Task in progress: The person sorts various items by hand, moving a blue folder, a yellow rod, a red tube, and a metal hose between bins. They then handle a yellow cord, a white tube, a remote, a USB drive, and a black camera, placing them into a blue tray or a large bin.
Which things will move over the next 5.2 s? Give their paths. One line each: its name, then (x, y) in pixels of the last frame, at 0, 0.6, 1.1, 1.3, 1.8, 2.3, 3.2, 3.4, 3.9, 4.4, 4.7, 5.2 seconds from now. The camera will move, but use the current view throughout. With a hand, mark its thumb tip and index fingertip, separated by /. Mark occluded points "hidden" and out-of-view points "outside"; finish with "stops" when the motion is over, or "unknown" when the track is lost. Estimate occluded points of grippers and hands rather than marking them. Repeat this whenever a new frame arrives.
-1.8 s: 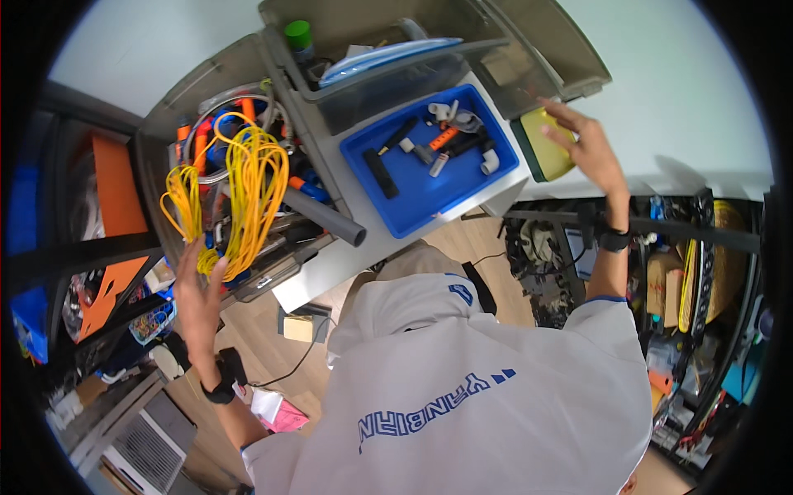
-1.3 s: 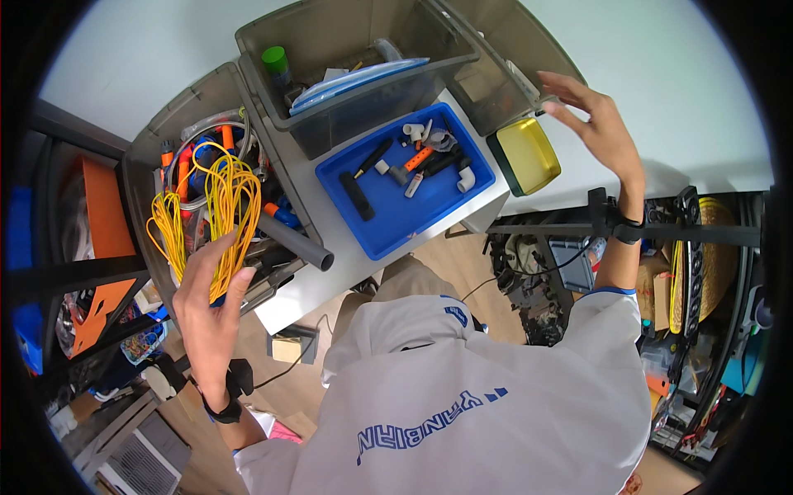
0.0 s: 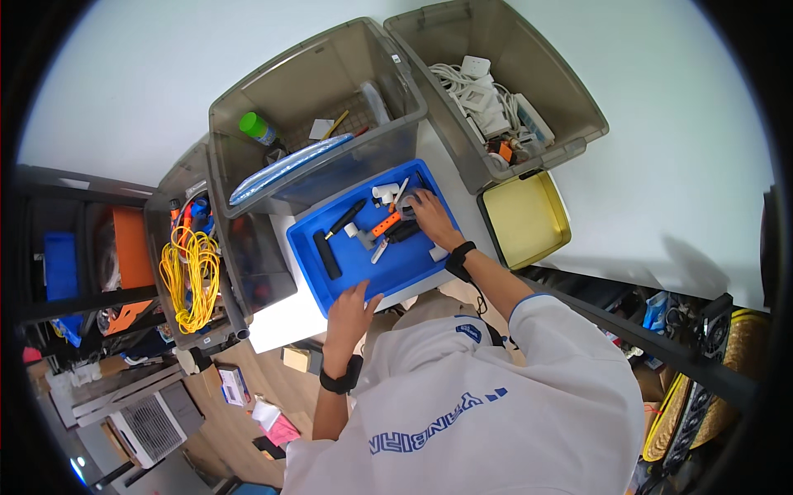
bubble-wrapped round white device: (409, 205) (378, 203) (324, 271) (323, 286) (370, 289) (547, 105) (530, 128) stops
orange perforated tube with gray T-fitting: (383, 226) (383, 226) (383, 226) (383, 226) (383, 226) (383, 226) (383, 226) (383, 226) (383, 226) (402, 214) (398, 214) (372, 238)
left hand: (380, 293)/(366, 280) (355, 272)/(341, 252) (321, 281)/(324, 263) (324, 298)/(323, 278) (365, 301)/(364, 285) (419, 248)/(413, 217) (420, 238)/(413, 222) (412, 245)/(400, 227) (379, 251)/(370, 239) (381, 236)/(379, 228) (385, 240)/(376, 230) (346, 262)/(340, 249)
right hand: (422, 210)/(410, 192) (388, 201)/(393, 189) (335, 260)/(339, 255) (334, 281)/(338, 270) (365, 307)/(376, 280) (551, 110)/(549, 99) (528, 124)/(532, 112) (529, 114)/(535, 103) (535, 96)/(535, 72) (542, 252)/(552, 215) (544, 270)/(558, 235) (474, 261)/(481, 218)

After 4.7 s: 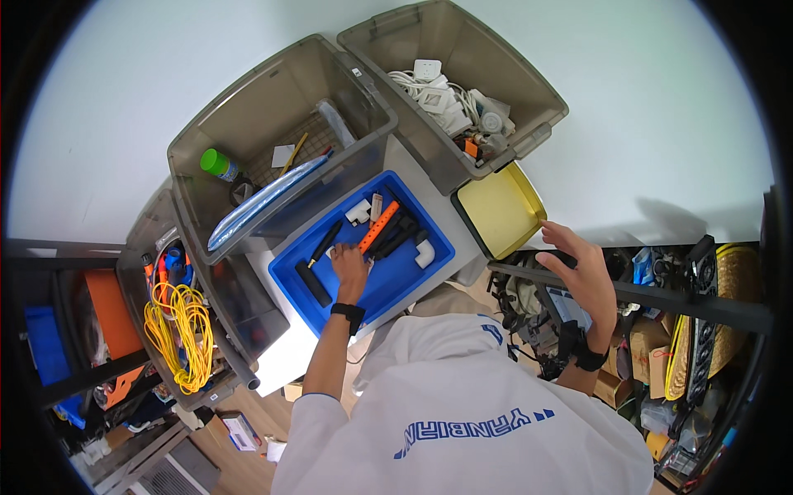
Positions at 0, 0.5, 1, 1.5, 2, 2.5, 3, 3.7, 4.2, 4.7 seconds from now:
orange perforated tube with gray T-fitting: (377, 229) (365, 259) (353, 322) (348, 318) (343, 329) (210, 393) (177, 378) (177, 350) (147, 315) (155, 262)
left hand: (367, 256)/(355, 249) (339, 287)/(330, 276) (317, 346)/(308, 330) (286, 369)/(270, 336) (293, 374)/(287, 354) (235, 450)/(221, 451) (203, 418)/(187, 420) (178, 383)/(172, 381) (151, 353)/(137, 347) (166, 277)/(156, 266)
right hand: (540, 254)/(546, 219) (474, 261)/(473, 218) (419, 290)/(409, 259) (445, 270)/(437, 254) (415, 290)/(404, 271) (382, 259)/(367, 237) (346, 290)/(341, 271) (317, 334)/(317, 311) (310, 339)/(312, 316) (341, 338)/(344, 316)

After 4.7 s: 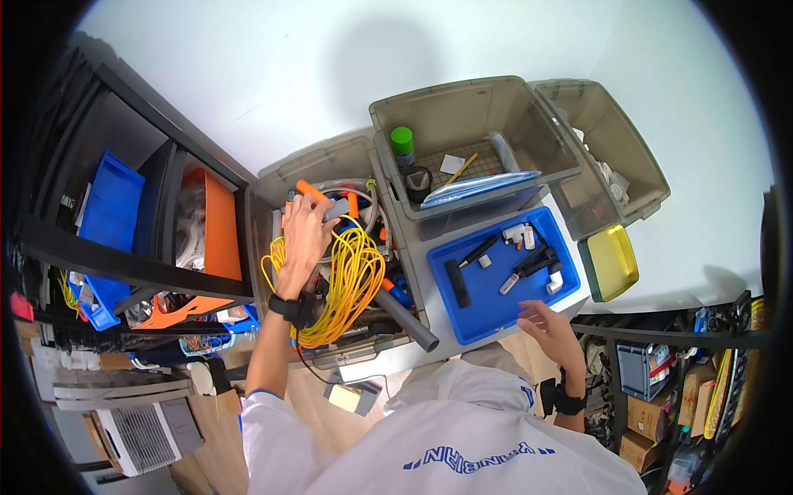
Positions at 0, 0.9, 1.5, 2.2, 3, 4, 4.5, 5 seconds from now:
orange perforated tube with gray T-fitting: (317, 198) (335, 184) stops
left hand: (332, 217)/(328, 200) (339, 170)/(337, 149) (299, 195)/(282, 197) (305, 201)/(300, 185) (313, 193)/(302, 180) (475, 314)/(461, 308) (456, 301)/(436, 300) (476, 307)/(458, 304)
right hand: (520, 319)/(522, 302) (542, 326)/(546, 310) (525, 322)/(529, 306) (519, 325)/(525, 310) (518, 331)/(524, 314) (574, 290)/(571, 277) (591, 285)/(587, 272) (585, 276)/(579, 262)

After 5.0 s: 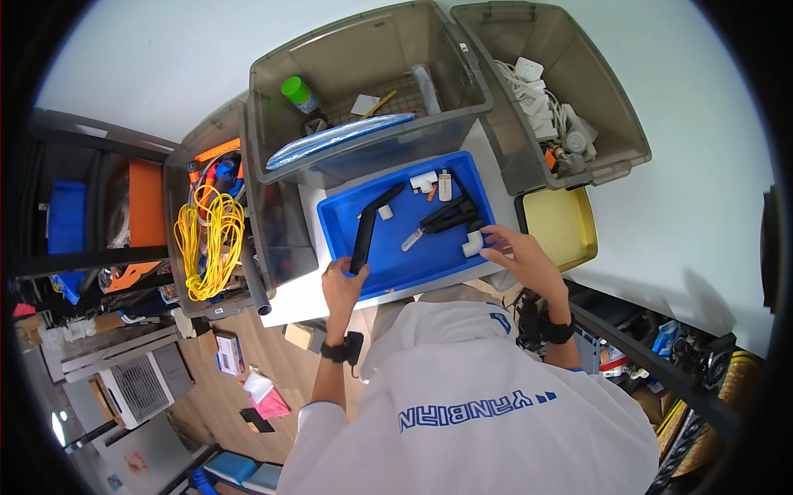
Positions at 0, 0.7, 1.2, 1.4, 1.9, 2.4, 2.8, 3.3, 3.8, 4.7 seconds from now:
black remote control: (363, 240) (406, 293) (383, 285) (389, 239) (427, 213) (624, 152) (557, 98) (551, 127) (542, 158) (542, 158)
left hand: (365, 264)/(349, 259) (374, 326)/(368, 292) (322, 296)/(361, 305) (317, 295)/(352, 300) (338, 302)/(353, 309) (381, 290)/(386, 291) (422, 255)/(422, 260) (427, 261)/(427, 267) (427, 262)/(425, 266) (417, 243)/(407, 226)
right hand: (484, 250)/(487, 229) (447, 286)/(424, 249) (416, 279)/(415, 259) (417, 253)/(405, 241) (477, 222)/(408, 245) (633, 150)/(614, 157) (548, 101)/(560, 102) (537, 147)/(536, 145) (533, 148)/(535, 143) (595, 172)/(606, 161)

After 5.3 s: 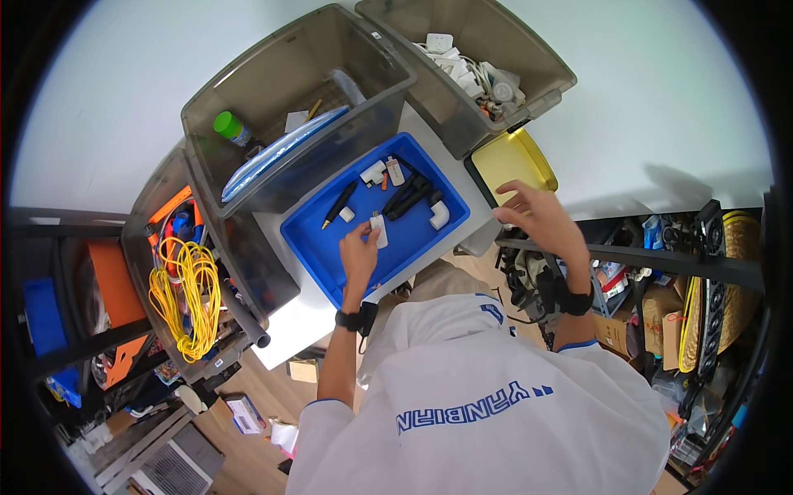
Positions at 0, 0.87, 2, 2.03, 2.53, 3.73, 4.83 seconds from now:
white USB drive with red label: (378, 230) (374, 276) (513, 80) (512, 75) hidden hidden hidden
left hand: (377, 228)/(370, 220) (374, 289)/(367, 268) (394, 261)/(389, 251) (395, 259)/(389, 250) (414, 244)/(400, 239) (401, 230)/(387, 221) (406, 219)/(386, 213)
right hand: (495, 208)/(501, 193) (385, 304)/(376, 275) (528, 74)/(526, 69) (525, 69)/(525, 65) (484, 95)/(487, 93) (472, 72)/(470, 60) (521, 208)/(526, 187)

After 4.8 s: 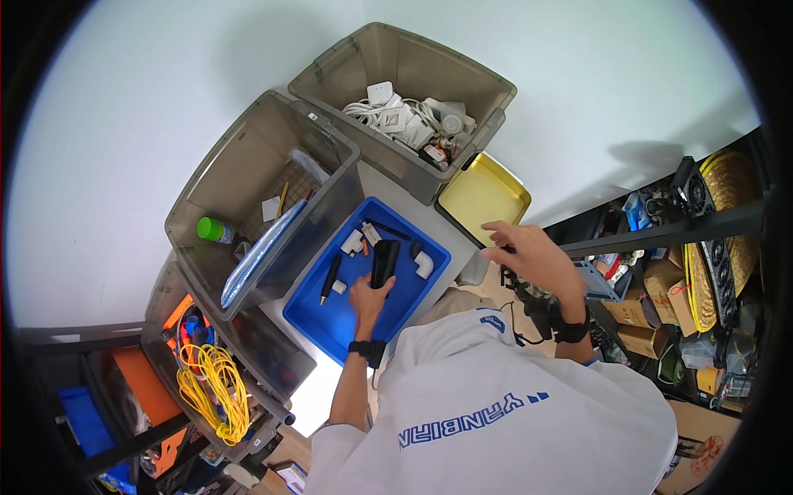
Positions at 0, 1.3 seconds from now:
black camera with folding grip: (384, 262) (362, 327)
left hand: (394, 277)/(375, 275) (387, 341)/(354, 322)
right hand: (485, 250)/(488, 225) (374, 336)/(379, 309)

